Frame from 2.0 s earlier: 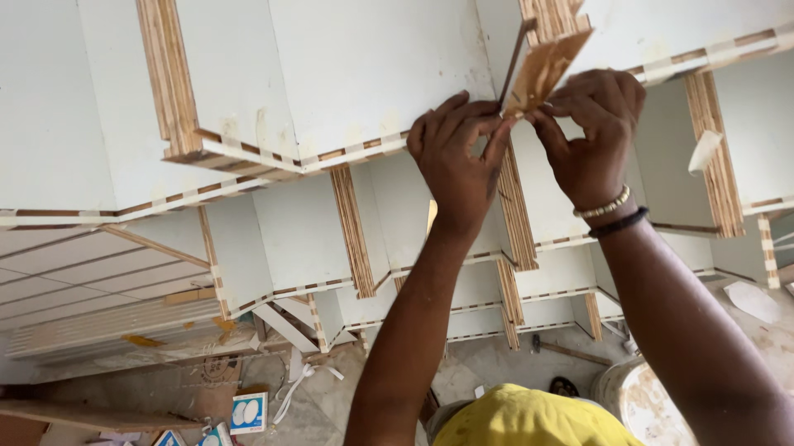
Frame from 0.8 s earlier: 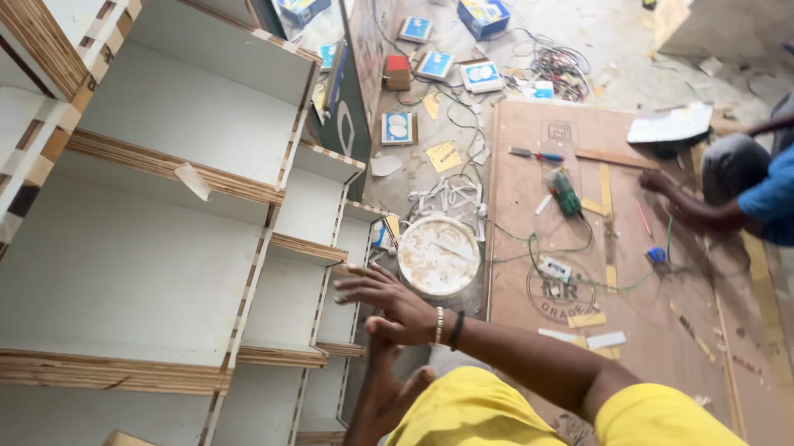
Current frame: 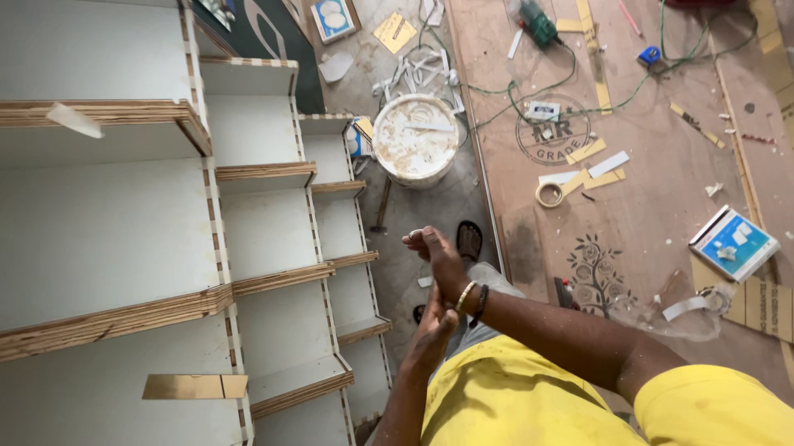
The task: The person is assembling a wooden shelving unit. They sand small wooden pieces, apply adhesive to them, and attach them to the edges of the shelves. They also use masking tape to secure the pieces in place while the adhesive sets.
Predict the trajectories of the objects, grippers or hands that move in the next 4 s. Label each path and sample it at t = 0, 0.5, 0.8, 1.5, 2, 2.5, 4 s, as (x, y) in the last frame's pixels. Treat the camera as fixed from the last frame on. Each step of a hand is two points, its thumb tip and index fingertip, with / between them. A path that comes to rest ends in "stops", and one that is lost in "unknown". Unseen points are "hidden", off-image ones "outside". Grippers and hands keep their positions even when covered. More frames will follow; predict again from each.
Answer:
masking tape roll: (550, 195) (550, 195) (550, 195) (550, 195) (550, 195) (551, 192) (379, 321)
left hand: (447, 314)/(441, 275) (480, 281)/(467, 240) (492, 274)/(486, 237) (468, 318)/(455, 317) (482, 275)/(484, 281) (490, 229)/(488, 239) (378, 353)/(329, 332)
right hand: (429, 232)/(410, 239) (481, 182)/(445, 190) (502, 229)/(471, 215) (465, 333)/(464, 333) (479, 268)/(476, 297) (532, 214)/(532, 208) (424, 292)/(398, 288)

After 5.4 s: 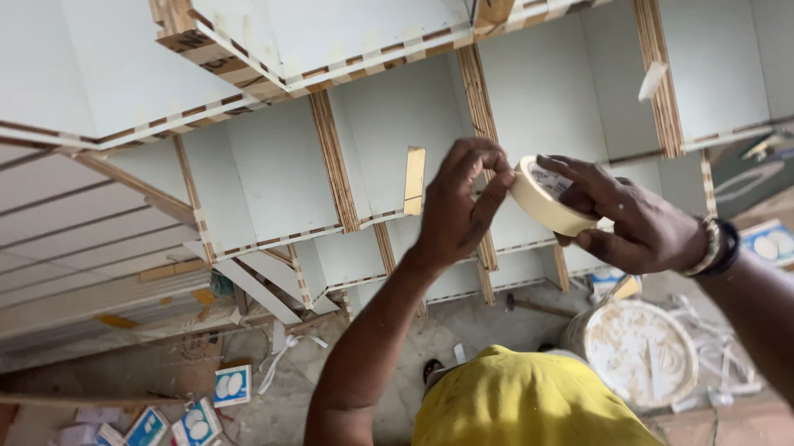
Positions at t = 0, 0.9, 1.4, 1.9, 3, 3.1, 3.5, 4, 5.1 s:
masking tape roll: (553, 196) hidden hidden hidden hidden hidden (663, 105) (587, 134) outside
left hand: (510, 175)/(503, 168) (450, 8)/(438, 0) outside (467, 31)/(451, 23) outside outside/(456, 7) (498, 49)/(488, 54) (475, 52)/(486, 49) (434, 7)/(438, 0)
right hand: (573, 230)/(550, 161) outside unknown

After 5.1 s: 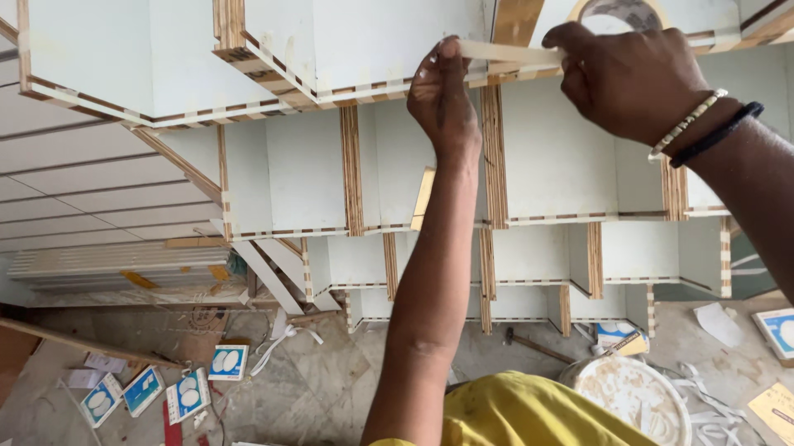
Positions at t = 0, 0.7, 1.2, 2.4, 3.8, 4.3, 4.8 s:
masking tape roll: (618, 17) hidden hidden (550, 159) hidden hidden (597, 36)
left hand: (450, 49)/(457, 43) outside (540, 6)/(491, 12) (503, 109)/(503, 107) (477, 12)/outside outside outside/(490, 9)
right hand: (569, 64)/(559, 40) (547, 1)/outside (540, 7)/outside (563, 182)/(528, 113) outside unknown

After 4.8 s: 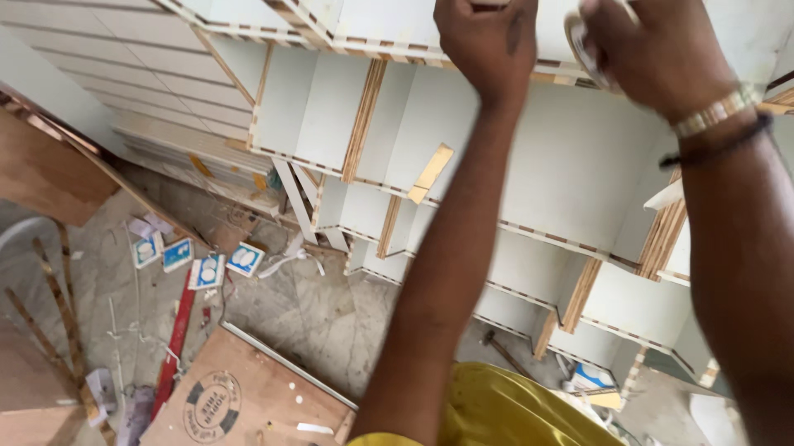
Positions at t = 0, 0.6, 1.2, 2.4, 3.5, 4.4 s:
masking tape roll: (592, 50) (546, 286) (480, 154) (500, 124) (507, 168) (455, 332)
left hand: outside (516, 73)/(484, 42) (488, 75)/(483, 59) (488, 70)/(476, 48) (472, 98)/(450, 42) (447, 343)/(467, 300)
right hand: (597, 8)/(599, 2) (570, 273)/(556, 263) (486, 146)/(535, 104) (500, 113)/(551, 54) (517, 154)/(556, 100) (473, 330)/(472, 314)

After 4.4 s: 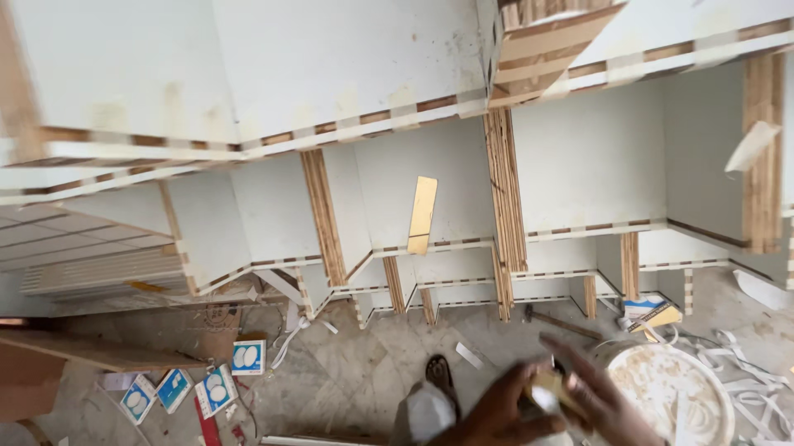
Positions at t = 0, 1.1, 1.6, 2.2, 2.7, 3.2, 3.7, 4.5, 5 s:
masking tape roll: (553, 395) hidden (412, 344) (450, 384) outside outside outside outside outside
left hand: (562, 424)/(548, 351) (459, 340)/(466, 317) (427, 340)/(431, 314) (455, 353)/(472, 357) (468, 430)/(481, 420) (475, 410)/(454, 421) (499, 432)/(483, 436) outside outside
right hand: (571, 382)/(548, 351) (511, 334)/(551, 308) (435, 146)/(520, 98) (478, 382)/(480, 354) outside outside outside outside outside

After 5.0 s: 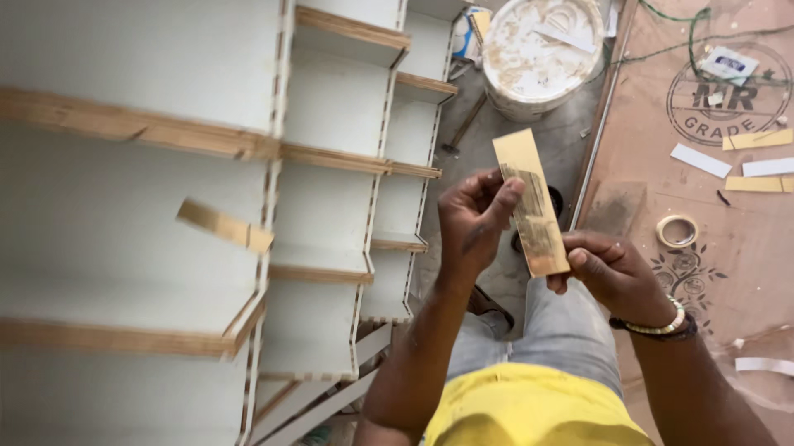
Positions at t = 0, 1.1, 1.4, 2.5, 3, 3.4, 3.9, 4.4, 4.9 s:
gold edging strip with yellow stain: (531, 202) (569, 373) (582, 292) (598, 258) (601, 261) (594, 261) stops
black sanding block with red knob: (632, 299) (632, 299) (632, 299) (635, 297) (631, 274) stops
left hand: (513, 184)/(518, 176) (566, 394)/(584, 351) (604, 315)/(619, 287) (610, 267)/(621, 258) (624, 258)/(619, 248) (624, 244)/(612, 231) (626, 249)/(621, 237) stops
right hand: (577, 258)/(549, 256) (587, 374)/(588, 360) (634, 316)/(641, 309) (624, 304)/(645, 302) (639, 276)/(637, 278) (643, 271)/(639, 278) (646, 271)/(641, 278) (643, 277)/(639, 282) (644, 277)/(641, 281)

